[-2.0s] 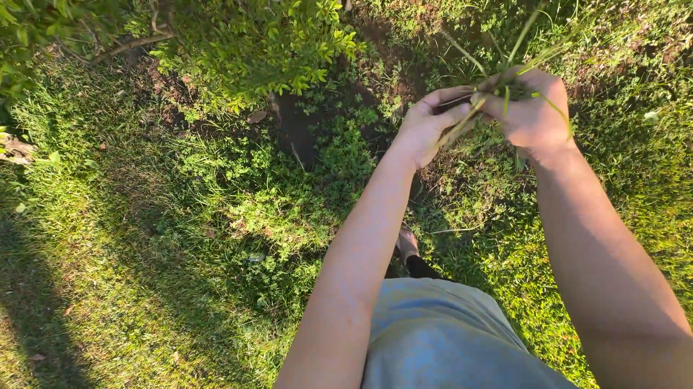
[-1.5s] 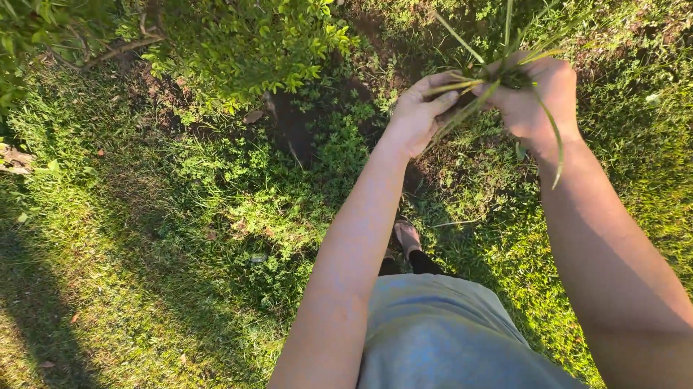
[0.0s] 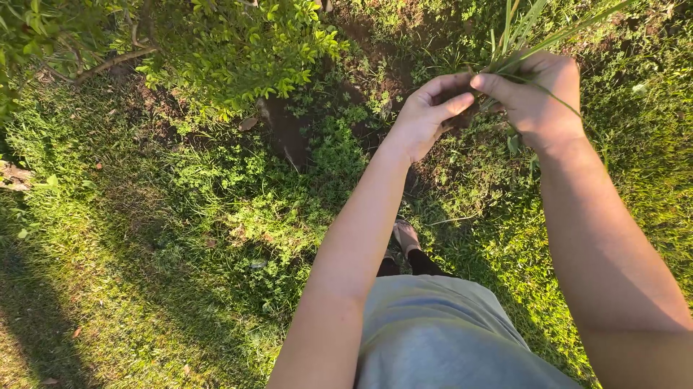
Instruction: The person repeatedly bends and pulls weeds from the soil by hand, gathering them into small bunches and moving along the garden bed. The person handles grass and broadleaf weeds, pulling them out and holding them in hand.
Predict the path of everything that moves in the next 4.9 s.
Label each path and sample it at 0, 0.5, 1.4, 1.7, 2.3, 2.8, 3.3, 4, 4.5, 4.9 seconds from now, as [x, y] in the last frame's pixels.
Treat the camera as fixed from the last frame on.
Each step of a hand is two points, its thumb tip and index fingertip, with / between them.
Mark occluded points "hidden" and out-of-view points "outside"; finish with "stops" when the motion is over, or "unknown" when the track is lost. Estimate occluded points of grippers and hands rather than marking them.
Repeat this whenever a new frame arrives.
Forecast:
long-bladed grass clump with roots: [496, 71] [504, 73] [499, 89] [498, 86] [500, 84] [503, 84] [498, 78] [490, 79] [483, 79] [483, 74]
left hand: [469, 102]/[469, 79] [457, 95]/[461, 78] [455, 102]/[459, 91] [425, 72]/[450, 85] [439, 79]/[454, 94] [450, 88]/[453, 87] [441, 81]/[449, 89] [402, 81]/[424, 98] [418, 81]/[441, 91] [444, 101]/[449, 94]
right hand: [481, 82]/[489, 79] [485, 84]/[486, 71] [482, 99]/[489, 87] [485, 91]/[493, 79] [485, 88]/[488, 76] [490, 97]/[491, 83] [484, 93]/[491, 80] [481, 92]/[486, 77] [473, 91]/[475, 85] [472, 87]/[472, 79]

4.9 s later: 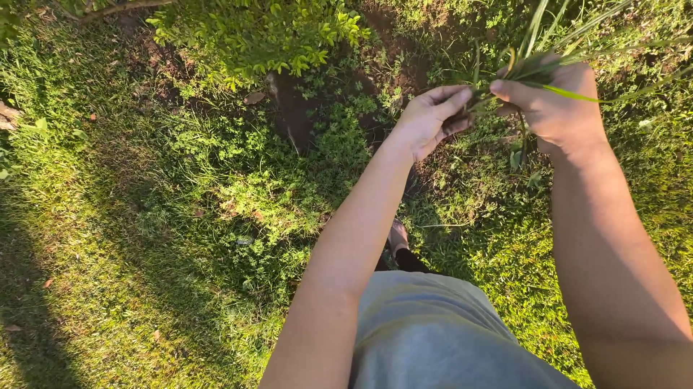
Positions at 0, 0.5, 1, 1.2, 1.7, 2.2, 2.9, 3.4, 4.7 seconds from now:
long-bladed grass clump with roots: [509, 76] [487, 84] [481, 77] [473, 79] [369, 128] [238, 274] [174, 376] hidden hidden
left hand: [464, 98]/[470, 92] [455, 101]/[456, 86] [440, 120]/[448, 75] [450, 129]/[457, 81] [380, 155]/[363, 135] [252, 278]/[248, 273] [203, 376]/[183, 374] [254, 231]/[250, 226] [364, 158]/[366, 153]
right hand: [497, 87]/[499, 78] [480, 97]/[492, 87] [485, 88]/[494, 74] [466, 95]/[471, 81] [368, 149]/[367, 134] [256, 258]/[250, 246] [202, 296]/[191, 287] [309, 156]/[303, 143] [383, 144]/[384, 137]

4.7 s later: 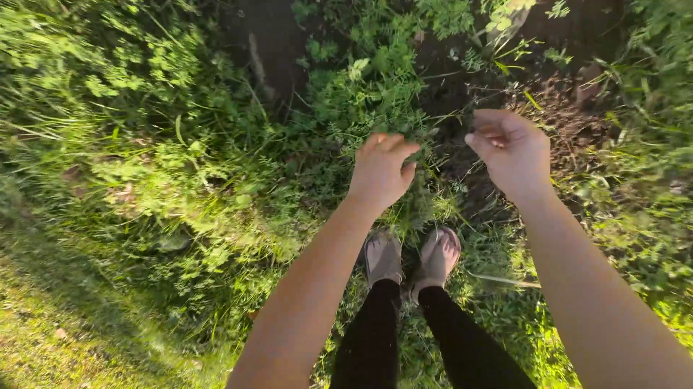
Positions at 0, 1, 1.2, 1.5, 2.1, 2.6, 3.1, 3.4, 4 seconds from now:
large leafy weed bunch: [388, 81] [393, 71] [395, 72] [402, 69] [488, 59] [362, 92] [374, 78] [405, 89] [496, 81]
left hand: [413, 164]/[418, 148] [358, 71]/[373, 55] [325, 73]/[337, 58] [337, 89]/[352, 75] [314, 113]/[332, 75] [346, 106]/[356, 82] [299, 108]/[297, 79] [338, 97]/[332, 61] [417, 43]/[409, 39]
right hand: [468, 139]/[475, 121] [391, 90]/[387, 96] [394, 85]/[393, 89] [399, 80]/[395, 88] [459, 55]/[446, 58] [357, 92]/[359, 75] [372, 79]/[365, 72] [400, 95]/[392, 90] [502, 82]/[489, 107]

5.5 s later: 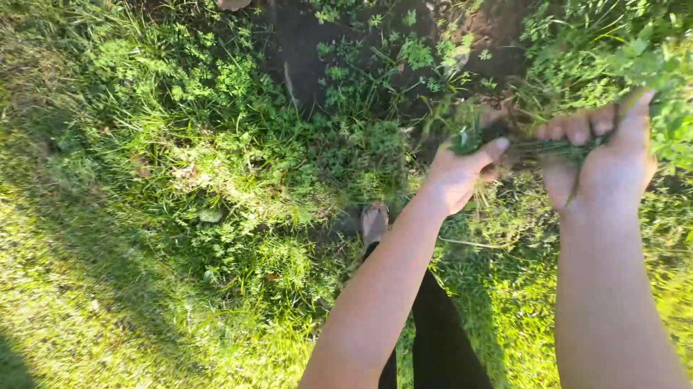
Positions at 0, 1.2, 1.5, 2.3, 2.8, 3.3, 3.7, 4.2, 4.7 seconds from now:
large leafy weed bunch: [617, 113] outside [683, 139] [251, 208] [234, 214] [251, 251] [222, 309] [214, 311] [214, 311]
left hand: [500, 143]/[503, 129] [515, 147]/[499, 132] [529, 164]/[527, 164] [272, 257]/[260, 245] [230, 288]/[227, 276] [248, 289]/[251, 284] [216, 323]/[214, 324] [237, 286]/[231, 283] [286, 210]/[276, 210]
right hand: [664, 98]/[617, 132] outside outside/[666, 153] [268, 256]/[259, 228] [237, 269]/[238, 262] [239, 290]/[257, 265] [262, 276]/[259, 256] [256, 250]/[248, 240] [278, 220]/[274, 213]

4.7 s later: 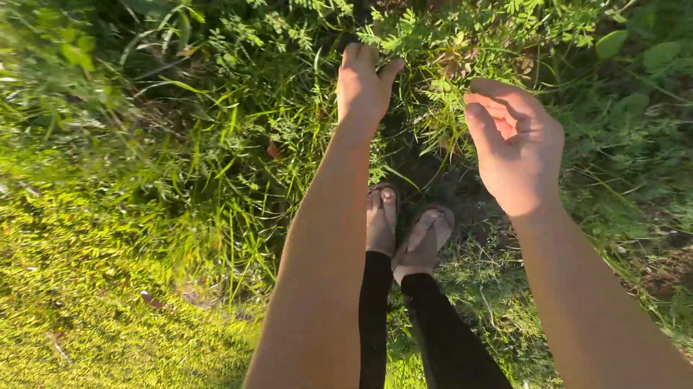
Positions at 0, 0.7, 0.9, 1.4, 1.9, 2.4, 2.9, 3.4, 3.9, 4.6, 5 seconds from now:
small feathery weed bunch: [392, 35] [372, 34] [376, 41] [465, 20] [433, 18] [283, 52] [289, 52] [301, 66] [353, 112] [91, 153] [94, 161]
left hand: [399, 65]/[380, 39] [371, 58]/[371, 58] [375, 66]/[366, 77] [455, 35]/[455, 16] [423, 25]/[426, 30] [302, 85]/[308, 80] [301, 84]/[314, 92] [314, 98]/[325, 108] [342, 175]/[348, 176] [120, 181]/[108, 174] [266, 219]/[260, 201]
right hand: [467, 112]/[477, 88] [458, 111]/[462, 92] [458, 104]/[462, 92] [488, 81]/[491, 72] [503, 85]/[508, 73] [388, 57]/[392, 33] outside outside [363, 116]/[348, 115] [307, 184]/[310, 131] [415, 167]/[420, 137]

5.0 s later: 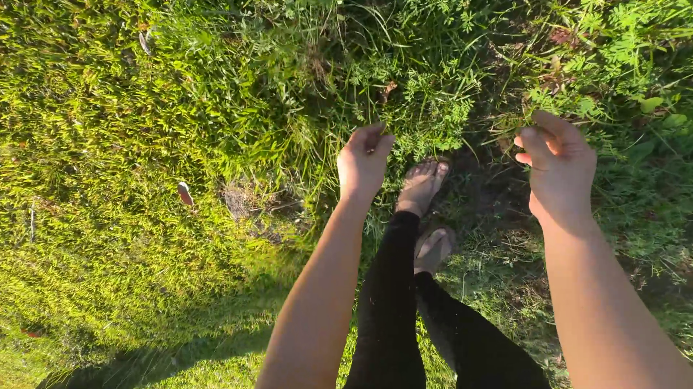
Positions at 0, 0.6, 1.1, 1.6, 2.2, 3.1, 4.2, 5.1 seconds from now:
small weed tuft with roots: hidden hidden [391, 206] [391, 206] [391, 206] [350, 189] hidden hidden
green weed sprig: hidden hidden hidden hidden hidden [432, 132] [432, 132] [436, 161]
left hand: [389, 141]/[383, 128] [374, 193]/[374, 182] [366, 182]/[366, 155] [382, 177]/[385, 174] [365, 217]/[378, 189] [346, 216]/[340, 210] [406, 159]/[401, 126] [450, 120]/[467, 105]
right hand: [527, 135]/[537, 117] [503, 199]/[510, 185] [448, 195]/[451, 186] [426, 196]/[425, 186] [378, 214]/[395, 192] [375, 230]/[379, 198] [438, 148]/[455, 140] [439, 164]/[437, 158]

